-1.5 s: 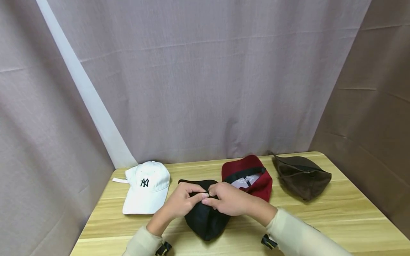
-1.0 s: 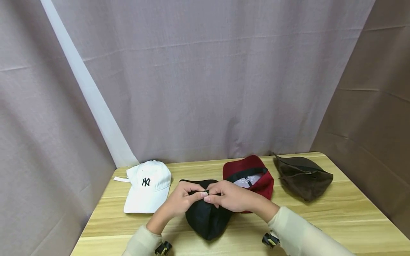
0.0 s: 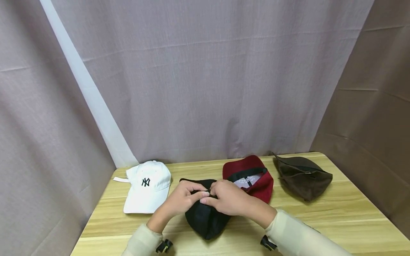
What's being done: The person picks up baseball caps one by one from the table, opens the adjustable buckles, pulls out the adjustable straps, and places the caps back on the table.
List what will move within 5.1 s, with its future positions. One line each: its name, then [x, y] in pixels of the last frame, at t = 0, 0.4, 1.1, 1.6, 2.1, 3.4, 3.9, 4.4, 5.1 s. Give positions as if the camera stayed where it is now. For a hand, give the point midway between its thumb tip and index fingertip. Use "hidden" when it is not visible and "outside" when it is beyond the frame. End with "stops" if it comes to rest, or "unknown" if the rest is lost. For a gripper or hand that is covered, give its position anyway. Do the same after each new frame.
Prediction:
left hand: [217, 195] [216, 194] [210, 193] [208, 192] [207, 192] [209, 192] [213, 193] [211, 196] [211, 193]
right hand: [216, 203] [214, 203] [215, 201] [216, 200] [214, 194] [213, 194] [214, 197] stops

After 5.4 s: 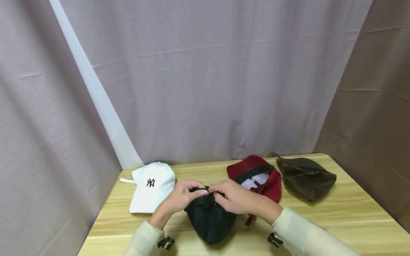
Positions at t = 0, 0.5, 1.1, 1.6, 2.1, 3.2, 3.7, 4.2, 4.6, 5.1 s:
right hand: [220, 196] [214, 197] [219, 199] [219, 199] [214, 199] [216, 203] stops

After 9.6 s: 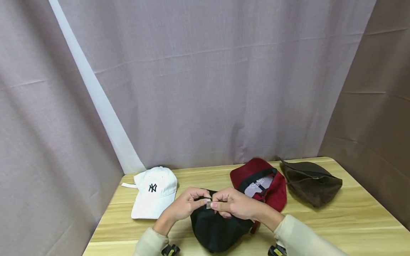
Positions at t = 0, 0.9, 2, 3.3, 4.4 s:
right hand: [221, 209] [220, 208] [220, 211] [222, 209] [229, 212]

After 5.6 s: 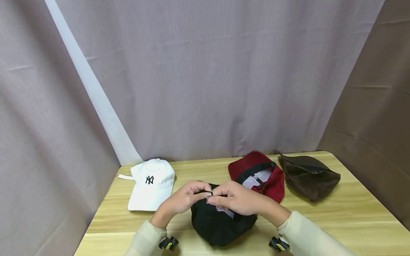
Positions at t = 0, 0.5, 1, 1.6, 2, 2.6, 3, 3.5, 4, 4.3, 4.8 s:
left hand: [218, 197] [217, 194] [218, 197] [213, 198] [212, 198] [211, 195] [212, 198] [214, 201] [212, 197] [212, 194] [204, 187]
right hand: [223, 204] [224, 201] [224, 205] [218, 206] [217, 205] [217, 203] [217, 204] [222, 207] [220, 204] [220, 200] [225, 186]

